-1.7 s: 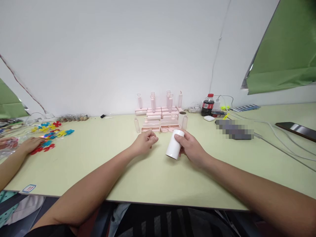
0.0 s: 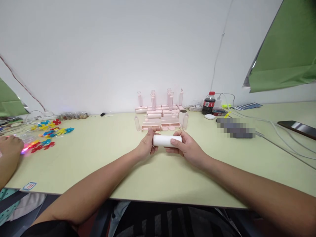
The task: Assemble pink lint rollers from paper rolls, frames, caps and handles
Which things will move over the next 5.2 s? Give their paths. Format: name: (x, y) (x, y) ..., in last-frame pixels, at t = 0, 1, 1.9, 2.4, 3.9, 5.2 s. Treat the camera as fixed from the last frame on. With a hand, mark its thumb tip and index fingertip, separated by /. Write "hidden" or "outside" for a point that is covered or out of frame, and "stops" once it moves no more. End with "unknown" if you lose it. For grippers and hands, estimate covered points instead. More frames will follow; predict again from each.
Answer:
white paper roll: (167, 141) (173, 135) (171, 138) (168, 143) (172, 145) (172, 142)
pink roller frame: (151, 128) (151, 128) (154, 136) (161, 135) (164, 135) (161, 142)
round pink end cap: (153, 140) (161, 131) (161, 142) (158, 151) hidden hidden
left hand: (150, 126)/(160, 131) (151, 136)/(147, 128) (152, 145)/(154, 137) (160, 135)/(163, 133) (169, 139)/(165, 133) (172, 145)/(164, 144)
right hand: (170, 138)/(175, 137) (179, 133)/(179, 131) (176, 132)/(176, 133) (172, 135)/(172, 136) (177, 131)/(164, 135) (169, 142)/(169, 145)

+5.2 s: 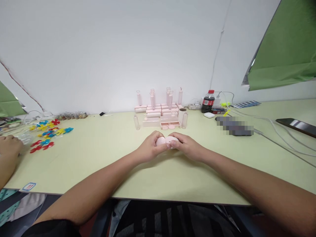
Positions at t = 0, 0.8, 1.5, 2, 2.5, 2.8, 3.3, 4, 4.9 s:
white paper roll: (172, 141) (173, 141) (174, 139) (169, 140) (169, 139) (167, 139) (178, 128) (180, 129) (177, 135)
pink roller frame: (161, 141) (161, 140) (162, 138) (160, 138) (163, 141) (162, 142) (172, 129) (173, 131) (169, 138)
clear pink roller handle: (136, 122) (136, 122) (136, 122) (136, 122) (136, 122) (136, 122) (154, 127) (163, 133) (161, 138)
left hand: (172, 144)/(163, 143) (169, 143)/(162, 143) (168, 141)/(164, 140) (167, 140)/(161, 134) (155, 128)/(156, 127) (140, 123)/(129, 116) (154, 132)/(155, 125) (160, 140)/(164, 130) (161, 143)/(162, 136)
right hand: (168, 141)/(168, 144) (166, 146)/(170, 144) (166, 141)/(173, 142) (166, 145)/(169, 144) (166, 146)/(169, 144) (165, 146)/(168, 144) (175, 129)/(174, 134) (175, 132)/(173, 133) (175, 130)/(170, 140)

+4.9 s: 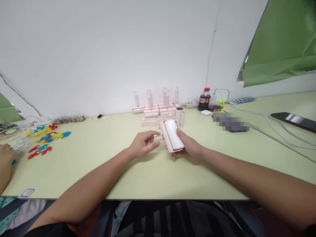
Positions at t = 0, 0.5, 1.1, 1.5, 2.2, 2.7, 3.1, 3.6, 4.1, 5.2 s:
white paper roll: (174, 134) (193, 133) (207, 137) (212, 141) (213, 150) (212, 139) (214, 142) (229, 146) (183, 119) (151, 129)
pink roller frame: (166, 138) (184, 136) (195, 138) (198, 142) (198, 149) (199, 140) (199, 143) (212, 145) (182, 134) (157, 134)
clear pink roller handle: (158, 138) (170, 138) (175, 134) (178, 139) (177, 143) (178, 139) (179, 140) (187, 141) (172, 143) (168, 140)
left hand: (159, 143)/(159, 136) (163, 128)/(163, 127) (154, 127)/(151, 133) (162, 135)/(156, 144) (163, 136)/(157, 147) (163, 133)/(161, 145) (162, 133)/(160, 145) (163, 134)/(160, 143) (152, 127)/(149, 115) (143, 127)/(143, 116)
right hand: (172, 129)/(167, 140) (165, 141)/(163, 140) (170, 135)/(166, 133) (171, 140)/(166, 137) (171, 148)/(163, 144) (171, 140)/(166, 137) (172, 140)/(166, 137) (167, 140)/(166, 136) (163, 146)/(166, 144) (166, 149)/(174, 151)

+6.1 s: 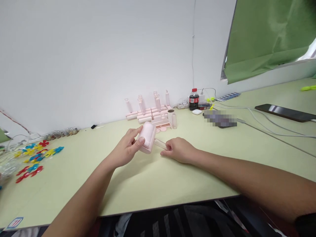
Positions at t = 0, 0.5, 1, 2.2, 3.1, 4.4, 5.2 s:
pink roller frame: (152, 140) (155, 128) (155, 137) (152, 144) (147, 145) (147, 143) (149, 139)
clear pink roller handle: (161, 144) (163, 147) (161, 154) (162, 158) stops
translucent pink roller cover: (146, 135) (148, 128) (143, 136) (143, 138) (141, 141) (141, 138) (145, 133)
left hand: (143, 138)/(145, 127) (151, 145)/(141, 121) (146, 144)/(141, 126) (148, 146)/(142, 125) (150, 149)/(140, 124) (151, 149)/(145, 129) (153, 150)/(147, 140)
right hand: (161, 154)/(171, 154) (157, 155)/(162, 156) (160, 164)/(163, 163) (158, 166)/(164, 165) (157, 167)/(164, 166) (156, 167)/(163, 165) (158, 161)/(165, 163)

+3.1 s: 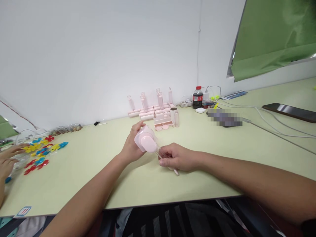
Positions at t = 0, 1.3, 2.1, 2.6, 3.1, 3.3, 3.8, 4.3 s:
pink roller frame: (149, 143) (149, 140) (151, 137) (151, 137) (149, 128) (145, 132) (137, 133) (134, 128)
clear pink roller handle: (163, 157) (164, 159) (166, 158) (165, 157) (152, 137) (144, 121) (133, 119) (128, 116)
translucent pink roller cover: (143, 138) (143, 135) (147, 131) (148, 131) (148, 127) (145, 136) (139, 136) (135, 130)
left hand: (152, 146)/(142, 122) (153, 146)/(148, 127) (155, 148)/(149, 138) (154, 146)/(150, 139) (151, 137)/(151, 138) (143, 131)/(145, 137) (134, 132)/(131, 131) (133, 128)/(125, 125)
right hand: (159, 164)/(165, 163) (158, 165)/(165, 163) (159, 158)/(167, 161) (159, 153)/(166, 158) (159, 148)/(160, 152) (159, 150)/(159, 152) (158, 152)/(160, 154) (158, 154)/(161, 156)

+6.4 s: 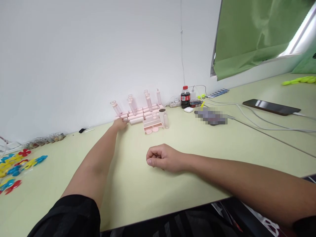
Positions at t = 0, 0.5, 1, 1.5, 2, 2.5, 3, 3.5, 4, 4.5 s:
white paper roll: (162, 117) (162, 117) (162, 117) (162, 117) (162, 117) (162, 116) (159, 117) (167, 126) (161, 135) (157, 142)
round pink end cap: (149, 132) (149, 132) (149, 132) (149, 132) (149, 132) (149, 132) (147, 136) (146, 141) (144, 146) hidden
round pink end cap: (155, 130) (155, 130) (155, 130) (155, 130) (155, 130) (155, 130) (154, 134) (153, 140) (152, 145) (151, 149)
left hand: (127, 122)/(124, 121) (127, 123)/(123, 117) (127, 124)/(127, 117) (145, 103)/(149, 99) (158, 104)/(160, 101) (162, 112)/(157, 113) (141, 117)/(142, 123) (166, 139)/(164, 132) (160, 160)/(159, 155) (151, 151)/(153, 151)
right hand: (147, 163)/(150, 164) (147, 164)/(149, 165) (147, 165)/(149, 165) (147, 166)/(148, 166) (145, 169)/(146, 168) (145, 172)/(146, 171) (152, 135)/(149, 137) (163, 122)/(164, 126) (155, 133)/(157, 135) (153, 140)/(157, 141)

